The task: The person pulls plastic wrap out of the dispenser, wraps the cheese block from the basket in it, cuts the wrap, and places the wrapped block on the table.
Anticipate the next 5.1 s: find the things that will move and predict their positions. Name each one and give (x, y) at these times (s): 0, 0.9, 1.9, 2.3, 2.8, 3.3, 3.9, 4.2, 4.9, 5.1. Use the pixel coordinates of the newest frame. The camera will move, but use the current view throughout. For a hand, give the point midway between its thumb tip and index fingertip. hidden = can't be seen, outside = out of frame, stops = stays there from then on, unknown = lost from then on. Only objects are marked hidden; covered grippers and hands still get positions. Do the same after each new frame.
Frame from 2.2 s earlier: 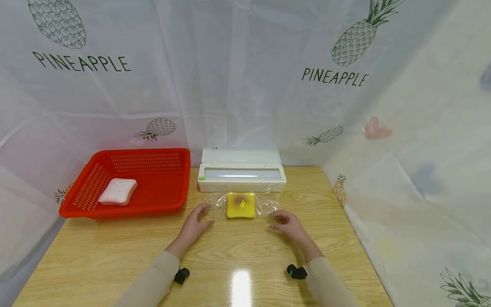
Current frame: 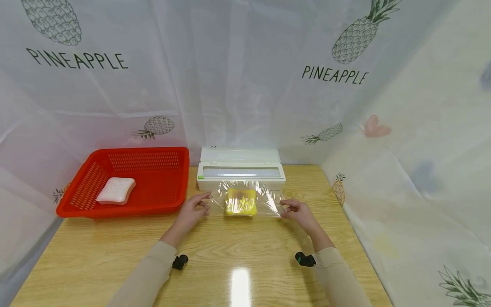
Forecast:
left hand: (209, 202) (208, 203) (210, 205) (211, 209) (210, 212) (201, 197) (202, 178) stops
right hand: (283, 211) (280, 209) (278, 205) (278, 211) (279, 211) (279, 214) (280, 212) (280, 211) (249, 182) (235, 179)

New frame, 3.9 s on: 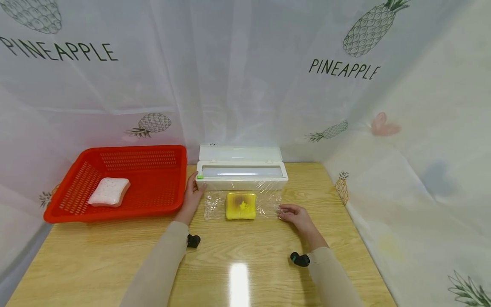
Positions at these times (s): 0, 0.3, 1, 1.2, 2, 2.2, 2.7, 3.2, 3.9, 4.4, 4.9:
green slide cutter: (200, 177) (200, 177) (200, 177) (200, 177) (199, 177) (199, 177) (200, 177) (206, 176) (230, 175) (247, 176) (268, 175)
right hand: (282, 214) (283, 212) (251, 183) (236, 180) (202, 177) (199, 177) (200, 179) (205, 179) (229, 179) (247, 178) (269, 178)

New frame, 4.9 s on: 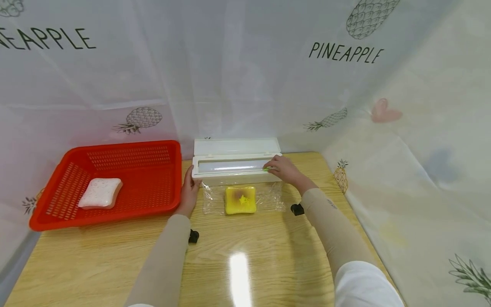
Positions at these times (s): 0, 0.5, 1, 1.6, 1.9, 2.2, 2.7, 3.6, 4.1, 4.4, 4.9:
sheet of clear plastic wrap: (242, 199) (242, 199) (242, 199) (242, 199) (242, 199) (242, 199) (242, 199) (239, 197) (239, 197) (239, 197) (241, 209)
green slide cutter: (266, 169) (278, 168) (279, 169) (279, 168) (282, 169) stops
left hand: (195, 172) (195, 172) (195, 172) (195, 172) (195, 172) (195, 172) (192, 174) (232, 212) (235, 212) (233, 208) (234, 220)
right hand: (267, 172) (281, 170) (281, 169) (279, 169) (282, 169) (282, 167) (272, 174) (247, 210) (247, 211) (247, 209) (248, 220)

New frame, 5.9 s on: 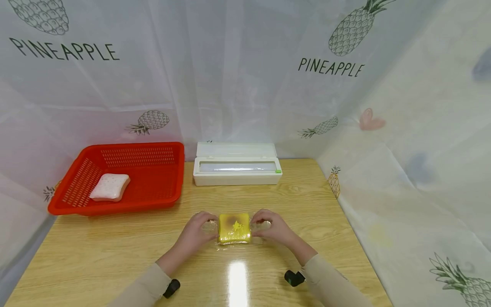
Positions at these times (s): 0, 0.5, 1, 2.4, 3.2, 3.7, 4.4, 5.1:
yellow cheese block: (234, 229) (234, 228) (234, 228) (234, 228) (234, 228) (234, 229) (234, 220) (230, 217)
left hand: (218, 232) (198, 217) (201, 216) (201, 228) (205, 230) (216, 236) (220, 230) (222, 219)
right hand: (253, 232) (274, 209) (268, 212) (271, 225) (251, 216) (235, 221) (239, 216) (241, 218)

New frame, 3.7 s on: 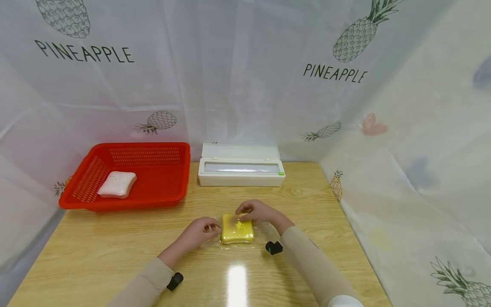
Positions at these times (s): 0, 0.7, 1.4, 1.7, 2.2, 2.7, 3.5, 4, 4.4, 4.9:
yellow cheese block: (237, 229) (238, 219) (234, 216) stops
left hand: (220, 234) (225, 228) (226, 218) (224, 217) (219, 237) (224, 257) (232, 268) (227, 271) (227, 266) (225, 255)
right hand: (238, 221) (243, 216) (244, 217) (245, 221) (249, 234) (249, 247) (251, 263) (249, 269) (249, 264) (250, 255)

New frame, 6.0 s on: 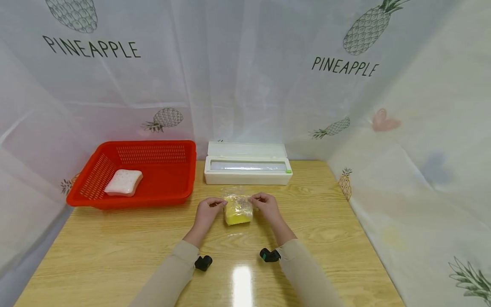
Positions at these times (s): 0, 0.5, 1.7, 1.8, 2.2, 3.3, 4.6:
yellow cheese block: (238, 211) (238, 211) (239, 212) (241, 211) (242, 211) (229, 200) (240, 214)
sheet of clear plastic wrap: (238, 206) (239, 207) (238, 207) (240, 205) (243, 205) (237, 198) (242, 223)
left hand: (226, 204) (227, 207) (238, 217) (238, 216) (236, 212) (222, 203) (224, 206)
right hand: (250, 201) (251, 204) (240, 215) (241, 215) (243, 216) (238, 223) (249, 208)

